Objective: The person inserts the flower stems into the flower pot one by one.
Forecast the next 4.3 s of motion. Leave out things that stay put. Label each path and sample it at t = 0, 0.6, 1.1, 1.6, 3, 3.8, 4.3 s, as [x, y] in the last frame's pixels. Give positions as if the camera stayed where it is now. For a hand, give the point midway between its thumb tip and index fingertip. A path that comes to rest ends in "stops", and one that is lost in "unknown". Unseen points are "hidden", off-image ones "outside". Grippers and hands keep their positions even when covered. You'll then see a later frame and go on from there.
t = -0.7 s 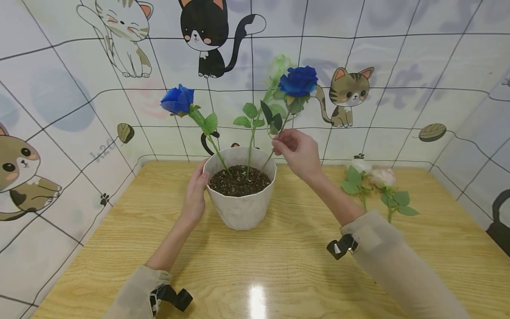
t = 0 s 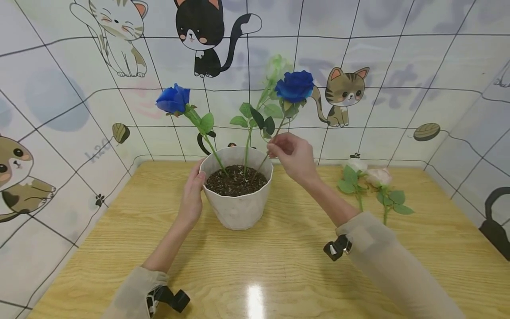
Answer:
right hand: [272, 146] [270, 145] [271, 146] [274, 147] [297, 154] [332, 162] [352, 173]

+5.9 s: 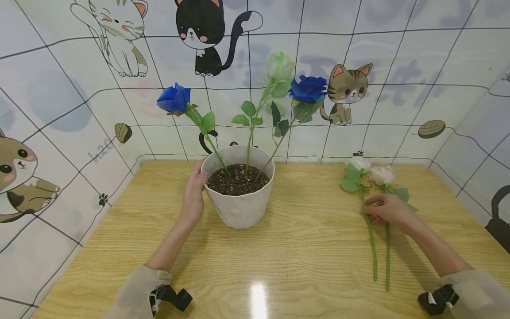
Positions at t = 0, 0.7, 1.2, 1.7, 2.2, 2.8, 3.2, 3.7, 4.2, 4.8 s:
white rose: [367, 209] [367, 207] [368, 195] [366, 175] [375, 159] [389, 131] [393, 106] [377, 80] [337, 60] [267, 80]
right hand: [368, 207] [371, 201] [369, 190] [369, 182] [374, 171] [377, 148] [377, 128] [363, 97] [320, 79] [261, 100]

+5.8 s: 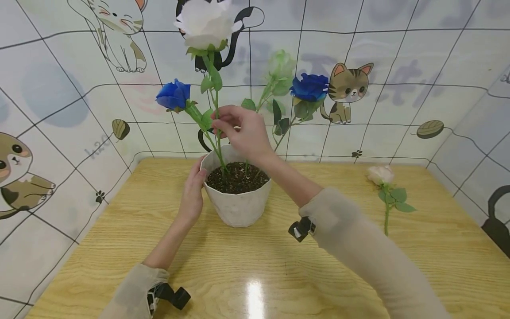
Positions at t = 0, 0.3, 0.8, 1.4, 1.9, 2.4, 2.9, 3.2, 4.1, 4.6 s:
white rose: [215, 96] [205, 105] [197, 108] [185, 116] [176, 121] [169, 126] [164, 128] stops
right hand: [215, 121] [209, 127] [203, 131] [196, 139] [192, 145] [187, 147] [186, 145] [192, 150] [232, 150] [262, 156]

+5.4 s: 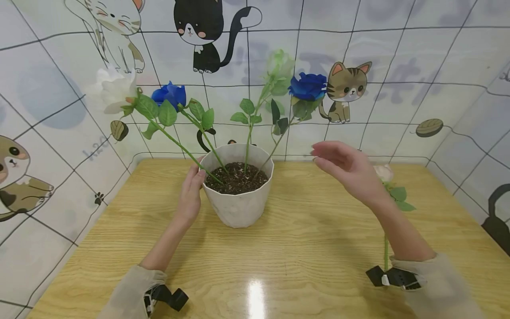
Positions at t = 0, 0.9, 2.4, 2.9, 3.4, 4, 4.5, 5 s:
pale pink rose: [392, 195] [392, 195] [388, 213] [389, 213] [390, 207] [387, 191] [385, 179] [385, 152]
right hand: [319, 155] [379, 171] [390, 215] [394, 213] [390, 204] [387, 187] [383, 175] [382, 152]

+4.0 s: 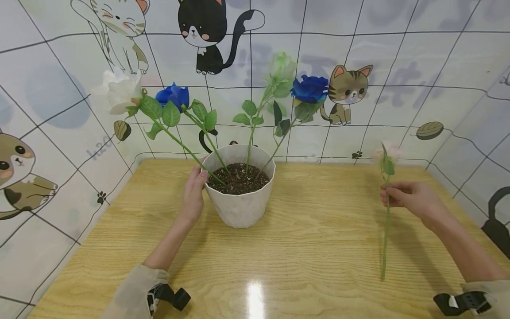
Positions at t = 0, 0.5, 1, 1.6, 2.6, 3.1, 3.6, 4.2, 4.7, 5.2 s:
pale pink rose: [388, 191] [386, 179] [386, 153] [397, 116] [333, 98] [304, 117] [293, 125] [283, 141] [295, 144] [303, 151]
right hand: [387, 188] [384, 177] [382, 154] [387, 122] [325, 105] [299, 125] [285, 139] [278, 157] [283, 161] [287, 166]

